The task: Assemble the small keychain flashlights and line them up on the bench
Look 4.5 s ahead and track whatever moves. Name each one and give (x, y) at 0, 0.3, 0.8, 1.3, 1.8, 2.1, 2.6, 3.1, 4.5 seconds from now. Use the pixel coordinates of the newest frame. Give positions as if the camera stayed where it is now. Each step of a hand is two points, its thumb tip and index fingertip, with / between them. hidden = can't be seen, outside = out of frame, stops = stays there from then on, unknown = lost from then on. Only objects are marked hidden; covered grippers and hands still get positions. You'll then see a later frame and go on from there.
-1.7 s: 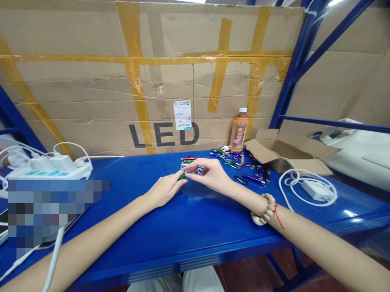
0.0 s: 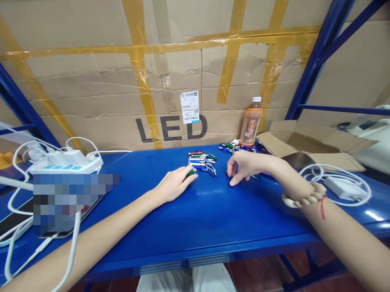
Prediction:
small silver button battery: hidden hidden hidden hidden (228, 172) (228, 172) (217, 178) (202, 184) (194, 173)
right hand: (232, 186)/(231, 179) (228, 186)/(226, 184) (208, 174)/(203, 174) (197, 173)/(193, 170) (209, 167)/(207, 161) (237, 183)/(235, 177) (223, 188)/(218, 181) (204, 187)/(203, 185) (196, 174)/(194, 174)

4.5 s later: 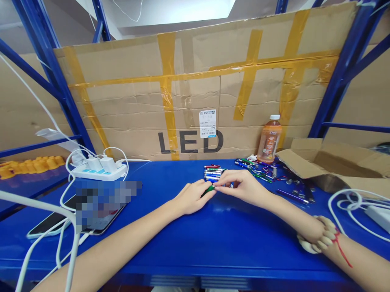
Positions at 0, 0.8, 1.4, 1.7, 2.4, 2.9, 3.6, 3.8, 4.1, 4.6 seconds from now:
small silver button battery: hidden (244, 186) (232, 187) (218, 183) (217, 187) (215, 183) (216, 191) (216, 190) (216, 187) (215, 183)
left hand: (215, 192)/(212, 193) (216, 192)/(212, 194) (215, 190)/(214, 189) (213, 189)/(218, 187) (214, 192)/(218, 187) (211, 186)/(219, 182) (213, 194)/(215, 193) (211, 190)/(214, 189) (213, 190)/(211, 190) (210, 185)/(215, 180)
right hand: (216, 188)/(213, 188) (245, 189)/(246, 186) (232, 186)/(239, 184) (219, 183)/(222, 181) (216, 188)/(217, 184) (214, 186)/(217, 184) (216, 194)/(219, 193) (213, 190)/(218, 192) (212, 188)/(219, 193) (214, 186)/(215, 184)

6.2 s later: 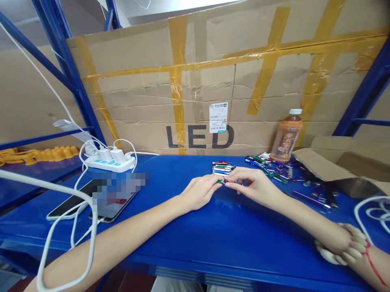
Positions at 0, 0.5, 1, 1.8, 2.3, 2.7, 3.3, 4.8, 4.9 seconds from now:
left hand: (221, 184)/(226, 181) (221, 185)/(226, 181) (220, 184)/(226, 181) (220, 188)/(221, 189) (222, 190)/(223, 190) (221, 191)/(222, 190) (221, 185)/(222, 185) (220, 183)/(225, 179) (220, 183)/(225, 180)
right hand: (227, 184)/(226, 186) (227, 183)/(224, 183) (227, 184)/(225, 184) (225, 187)/(229, 190) (225, 188)/(227, 190) (223, 189)/(228, 194) (219, 181)/(225, 186) stops

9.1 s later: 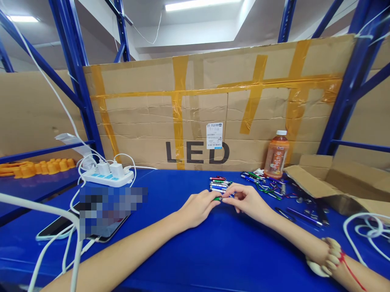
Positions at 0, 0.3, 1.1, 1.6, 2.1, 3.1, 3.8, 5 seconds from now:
left hand: (218, 202)/(222, 197) (218, 202)/(222, 197) (219, 202)/(224, 199) (219, 202)/(224, 199) (219, 203)/(223, 199) (220, 203)/(223, 200) (220, 203)/(223, 201) (219, 204)/(221, 205)
right hand: (222, 199)/(224, 199) (221, 199)/(223, 199) (221, 199)/(222, 198) (222, 200)/(222, 198) (221, 201)/(223, 199) (221, 200)/(222, 199) (221, 199)/(222, 199) (226, 203)/(224, 209)

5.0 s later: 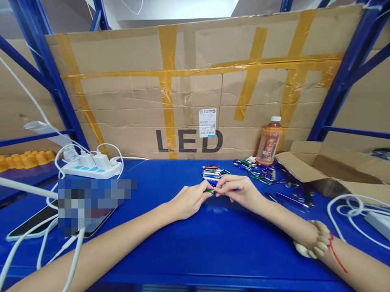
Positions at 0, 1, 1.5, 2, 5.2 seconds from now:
right hand: (218, 191)/(216, 198) (213, 195)/(219, 200) (209, 192)/(217, 197) (208, 191)/(215, 195) unknown

